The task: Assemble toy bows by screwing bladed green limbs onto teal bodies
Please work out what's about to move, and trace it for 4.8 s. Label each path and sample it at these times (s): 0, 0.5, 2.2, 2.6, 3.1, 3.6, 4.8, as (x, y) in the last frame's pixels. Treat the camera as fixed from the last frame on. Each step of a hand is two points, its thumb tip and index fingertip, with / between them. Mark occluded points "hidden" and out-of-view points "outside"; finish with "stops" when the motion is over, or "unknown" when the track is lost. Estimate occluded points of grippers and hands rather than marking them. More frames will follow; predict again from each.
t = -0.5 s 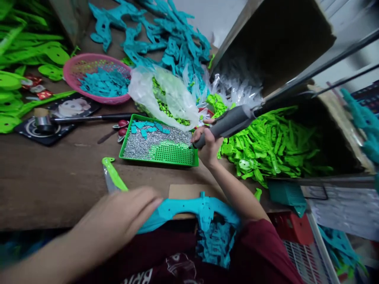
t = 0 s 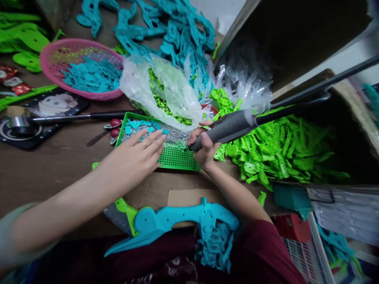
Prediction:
teal toy bow with green bladed limbs: (204, 215) (207, 214) (204, 212) (208, 214) (206, 212) (169, 221) (199, 212)
grey electric screwdriver: (228, 129) (217, 129) (148, 171) (195, 128) (192, 133) (148, 279) (182, 133)
left hand: (165, 166)/(170, 152) (109, 252)/(118, 244) (118, 237)/(129, 235) (132, 238)/(127, 239) (132, 236)/(128, 239) (133, 235)/(128, 241) (138, 240)/(131, 224)
right hand: (203, 132)/(202, 123) (199, 133)/(200, 126) (187, 158)/(179, 146) (196, 129)/(196, 124) (199, 127)/(198, 123) (120, 261)/(124, 238) (203, 130)/(200, 124)

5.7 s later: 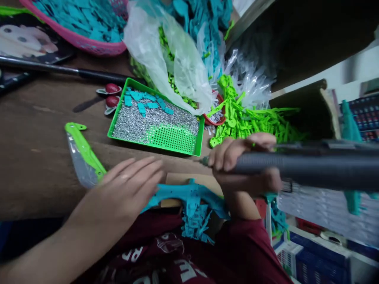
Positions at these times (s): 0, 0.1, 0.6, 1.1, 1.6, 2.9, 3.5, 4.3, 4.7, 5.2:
teal toy bow with green bladed limbs: (189, 194) (192, 194) (192, 194) (192, 194) (192, 194) (175, 194) (169, 195) (176, 190) (174, 190) (173, 191)
grey electric screwdriver: (302, 167) (303, 141) (311, 153) (308, 145) (288, 128) (266, 203) (253, 150) (246, 118) (277, 205) (270, 201)
left hand: (156, 188)/(169, 174) (181, 160)/(188, 161) (192, 132)/(188, 133) (189, 142)/(183, 142) (188, 144)/(188, 145) (157, 201)/(159, 183) (144, 202)/(153, 184) (180, 216)/(190, 205) (180, 213)/(188, 206) (186, 207)/(191, 193)
right hand: (260, 174)/(243, 147) (285, 146)/(266, 131) (262, 154)/(260, 137) (258, 142)/(256, 129) (247, 129)/(248, 119) (220, 222)/(216, 185) unknown

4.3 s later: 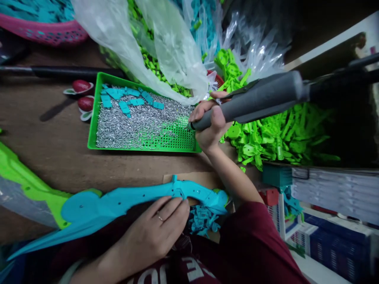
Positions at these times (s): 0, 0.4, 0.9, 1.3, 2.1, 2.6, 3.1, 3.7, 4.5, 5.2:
teal toy bow with green bladed limbs: (176, 190) (176, 189) (174, 191) (162, 193) (158, 196) (155, 199) (155, 197) (164, 197) (161, 194) (156, 197)
grey electric screwdriver: (252, 101) (302, 229) (290, 222) (254, 96) (247, 90) (340, 260) (285, 262) (254, 93) (244, 91) (362, 253)
left hand: (179, 222)/(190, 209) (181, 216)/(189, 209) (187, 210)/(192, 194) (176, 207)/(181, 190) (203, 210)/(209, 205) (198, 214)/(204, 215) (192, 217)/(201, 221) (207, 214)/(208, 212) (209, 216)/(217, 209) (209, 214)/(216, 209)
right hand: (219, 104)/(219, 96) (248, 233)/(243, 191) (226, 221)/(214, 191) (215, 102)/(211, 93) (212, 98)/(202, 89) (278, 249)/(281, 212) (225, 236)/(224, 222) (215, 99)/(200, 87) (213, 97)/(207, 89) (308, 234)/(305, 206)

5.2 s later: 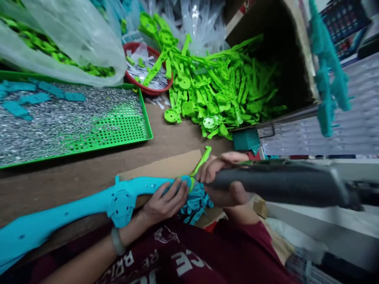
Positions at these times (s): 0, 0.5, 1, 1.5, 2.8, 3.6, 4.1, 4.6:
teal toy bow with green bladed limbs: (121, 200) (121, 200) (125, 195) (130, 197) (122, 199) (120, 196) (123, 195) (119, 200)
grey electric screwdriver: (275, 183) (252, 202) (251, 119) (179, 62) (253, 209) (159, 63) (160, 59) (284, 200)
left hand: (183, 196)/(188, 189) (179, 197)/(184, 194) (182, 198)/(184, 192) (183, 199)/(184, 193) (178, 194)/(187, 186) (160, 198)/(164, 182) (175, 191)/(179, 175) (174, 185)/(182, 172)
right hand: (238, 183)/(234, 157) (209, 200)/(209, 176) (190, 134)/(181, 108) (121, 71)/(120, 61) (238, 235)/(231, 203) (123, 67)/(125, 57) (117, 66)/(119, 51) (243, 205)/(231, 172)

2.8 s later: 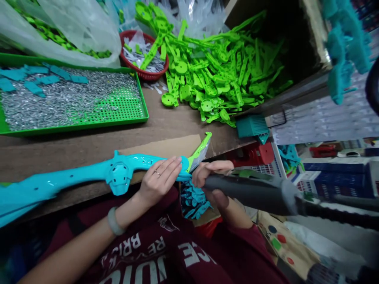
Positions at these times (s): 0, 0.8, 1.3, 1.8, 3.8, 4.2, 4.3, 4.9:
teal toy bow with green bladed limbs: (118, 171) (117, 169) (122, 172) (116, 173) (109, 173) (90, 172) (90, 173) (99, 171)
grey electric screwdriver: (252, 191) (150, 43) (151, 40) (285, 177) (221, 50) stops
left hand: (174, 173)/(182, 165) (155, 174)/(159, 160) (170, 171)/(174, 155) (169, 164)/(177, 152) (135, 170)/(124, 153) (122, 168)/(114, 151) (118, 168)/(114, 152) (127, 167)/(127, 159)
right hand: (222, 198)/(217, 168) (111, 39)/(116, 36) (105, 38)/(111, 31) (222, 159)/(215, 135) (138, 49)/(140, 54) (138, 58)/(136, 60) (140, 55)/(137, 58) (145, 40)/(140, 37)

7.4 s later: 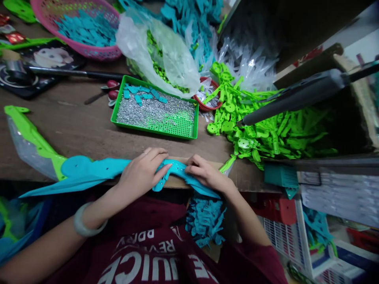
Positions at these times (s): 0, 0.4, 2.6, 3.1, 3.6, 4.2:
teal toy bow with green bladed limbs: (159, 171) (149, 174) (160, 170) (157, 173) (150, 184) (150, 182)
small mallet with metal and black handle: (62, 73) (62, 73) (260, 185) (235, 175) (64, 138) outside
left hand: (170, 163)/(169, 156) (141, 190)/(147, 178) (185, 182)/(198, 172) (185, 187)/(198, 176) (128, 200)/(132, 181) (128, 177)/(136, 166)
right hand: (189, 173)/(184, 174) (127, 128)/(120, 124) (247, 196)/(252, 178) (238, 180)/(237, 167) (70, 156)/(25, 131) outside

